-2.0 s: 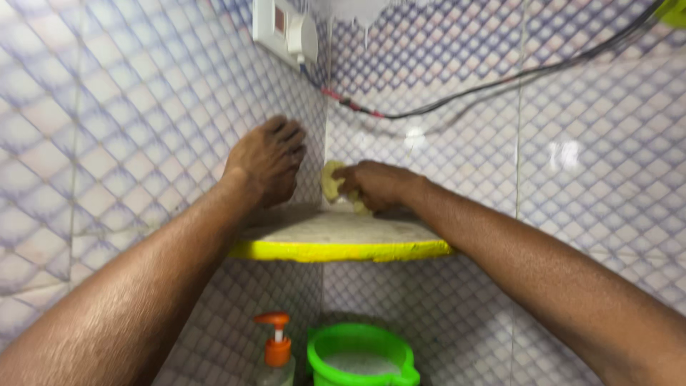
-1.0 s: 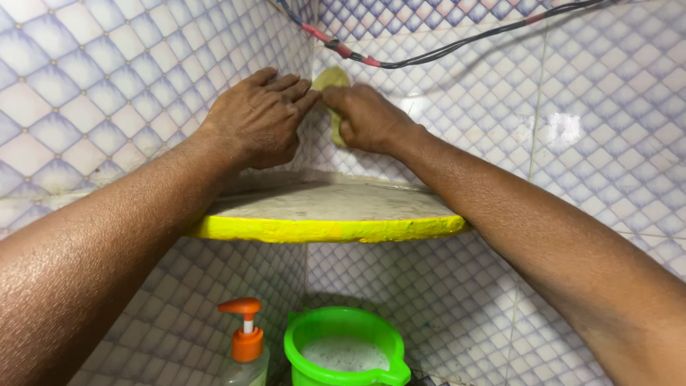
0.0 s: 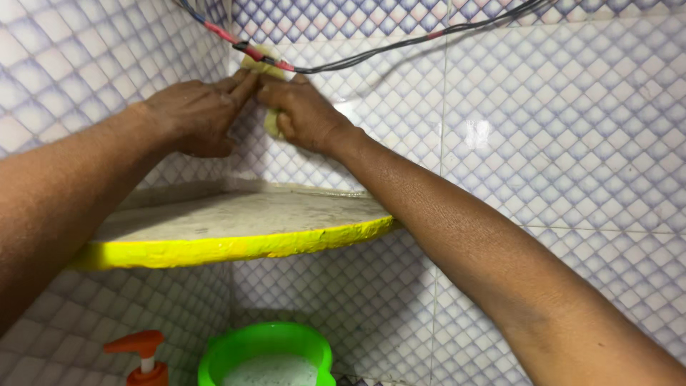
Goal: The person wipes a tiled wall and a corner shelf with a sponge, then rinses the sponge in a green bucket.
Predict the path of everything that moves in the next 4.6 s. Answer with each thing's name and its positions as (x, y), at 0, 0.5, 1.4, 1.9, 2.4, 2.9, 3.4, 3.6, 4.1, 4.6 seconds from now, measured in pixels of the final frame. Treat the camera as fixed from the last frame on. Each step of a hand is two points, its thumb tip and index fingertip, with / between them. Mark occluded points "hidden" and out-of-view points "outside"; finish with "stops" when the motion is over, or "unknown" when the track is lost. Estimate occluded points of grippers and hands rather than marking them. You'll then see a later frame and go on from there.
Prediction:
yellow sponge: (266, 77) (247, 146) (280, 127) (321, 83) (305, 113) outside outside (216, 10) (223, 29) (258, 80)
left hand: (222, 149)/(247, 73) (222, 141)/(240, 68) (226, 173)/(250, 100) (215, 167)/(251, 119) (215, 157)/(254, 117) outside (238, 4)/outside (268, 9)/outside outside outside
right hand: (285, 112)/(260, 91) (282, 138)/(256, 130) (315, 131)/(286, 115) (336, 115)/(312, 100) (338, 143)/(311, 124) outside outside (263, 15)/(250, 2) (253, 42)/outside (277, 59)/(269, 56)

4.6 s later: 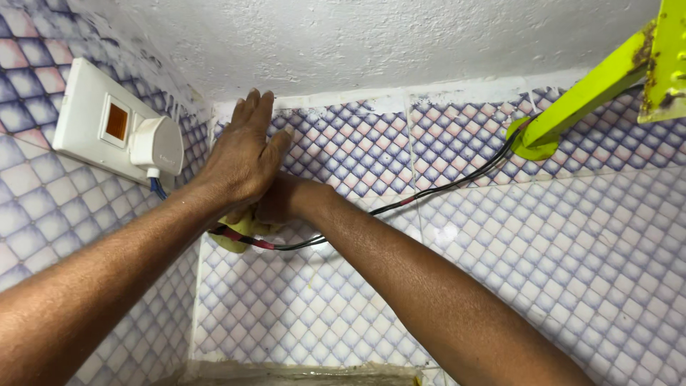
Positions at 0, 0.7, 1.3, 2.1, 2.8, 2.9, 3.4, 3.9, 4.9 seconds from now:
yellow sponge: (238, 229) (309, 113) (311, 124) (313, 139) (252, 211) (268, 202) (333, 150) (329, 126) (429, 239)
black power cable with red tape: (370, 213) (370, 213) (370, 213) (370, 213) (370, 213) (370, 213) (370, 213) (370, 213) (344, 222)
left hand: (287, 133)/(266, 94) (294, 136)/(279, 106) (294, 128)/(273, 104) (299, 112)/(281, 101) (306, 116)/(285, 115) (307, 120)/(288, 126) (309, 129)/(299, 159) (322, 134)/(305, 161) (328, 238)/(335, 220)
right hand: (260, 208)/(251, 204) (315, 126)/(305, 121) (279, 161)/(278, 155) (300, 144)/(304, 140) (293, 174)/(296, 165) (297, 185)/(297, 171) (344, 162)/(327, 147) (329, 158)/(316, 142) (452, 243)/(438, 215)

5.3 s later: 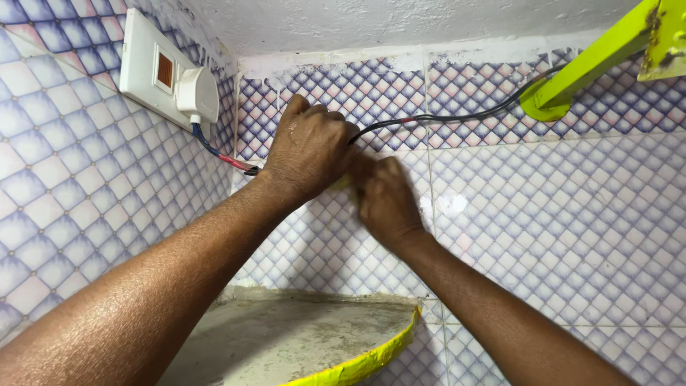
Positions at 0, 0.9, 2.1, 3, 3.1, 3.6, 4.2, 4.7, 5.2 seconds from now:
yellow sponge: (343, 182) hidden (435, 164) (381, 283) (465, 226) (369, 289) outside outside outside
black power cable with red tape: (362, 132) (362, 139) (373, 161) (370, 153) stops
left hand: (353, 147)/(339, 152) (358, 165)/(343, 156) (361, 216)/(359, 218) (265, 301)/(293, 277) (289, 294)/(310, 264) (339, 290)/(339, 271) outside outside outside
right hand: (371, 182)/(360, 163) (351, 168)/(349, 165) (435, 183)/(416, 165) (400, 279)/(374, 273) (475, 234)/(451, 222) (399, 270)/(376, 256) outside outside outside

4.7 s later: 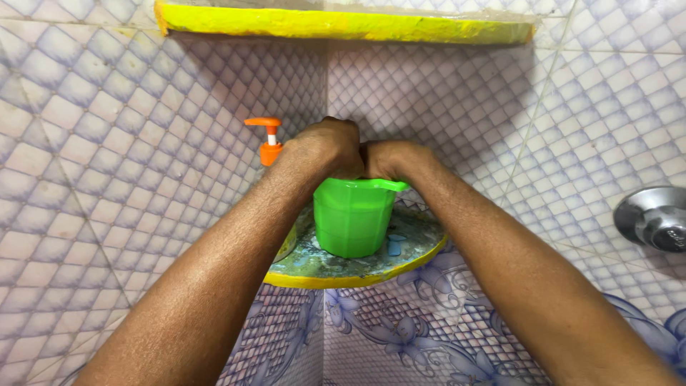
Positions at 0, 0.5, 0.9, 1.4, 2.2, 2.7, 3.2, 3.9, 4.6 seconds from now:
yellow sponge: (372, 129) (370, 140) (370, 147) (371, 130) (397, 103) (120, 20) outside outside (26, 118)
left hand: (348, 174)/(344, 159) (356, 190)/(346, 170) (363, 162)/(355, 135) (366, 137)/(362, 126) (398, 106)/(386, 50) (124, 71)/outside unknown
right hand: (367, 185)/(364, 176) (362, 179)/(358, 170) (385, 146)/(366, 124) (382, 132)/(366, 116) (416, 109)/(408, 76) (212, 99)/(168, 15) outside outside (12, 127)/(35, 93)

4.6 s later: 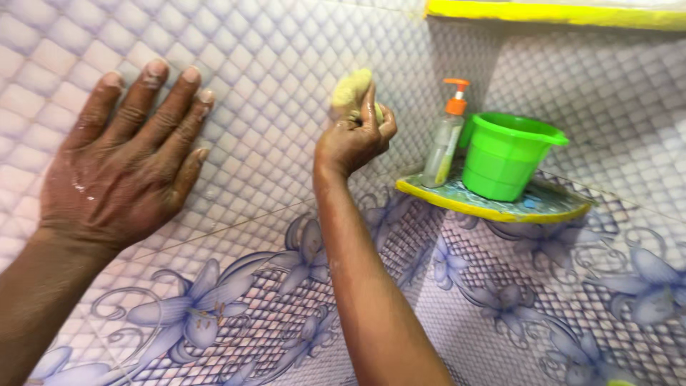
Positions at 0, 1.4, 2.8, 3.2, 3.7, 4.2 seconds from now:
yellow sponge: (354, 96) outside outside hidden outside outside
left hand: (197, 152)/(197, 92) outside outside outside outside outside
right hand: (349, 100)/(360, 86) outside outside outside outside outside

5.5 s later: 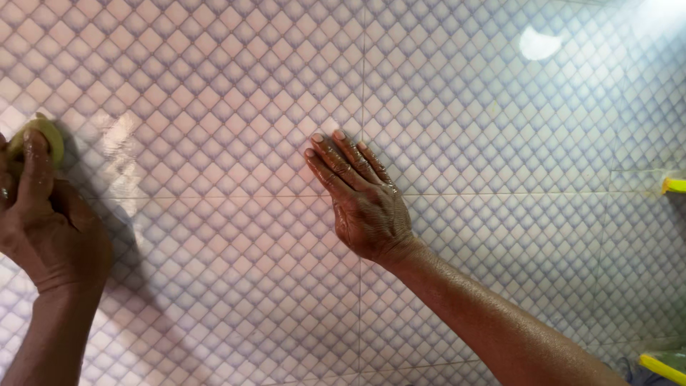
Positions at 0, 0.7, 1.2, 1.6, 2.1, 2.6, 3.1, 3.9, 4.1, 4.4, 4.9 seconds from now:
yellow sponge: (38, 145) (235, 244) (191, 284) (145, 350) (202, 267) (191, 245) (317, 263) (319, 269) (382, 239) (456, 203) (439, 208)
left hand: (96, 189)/(92, 149) (202, 280)/(204, 242) (174, 321)/(170, 284) (146, 382)/(129, 345) (208, 294)/(196, 262) (238, 277)/(227, 243) (339, 309)/(294, 245) (341, 316)/(304, 230) (324, 296)/(303, 221) (353, 228)/(350, 186) (394, 217)/(395, 178)
right hand: (335, 183)/(310, 151) (255, 221)/(220, 192) (225, 277)/(188, 247) (236, 271)/(192, 253) (265, 265)/(230, 246) (282, 286)/(271, 247) (309, 295)/(306, 239) (325, 278)/(315, 237) (386, 238)/(386, 203) (450, 203)/(456, 168) (431, 228)/(442, 198)

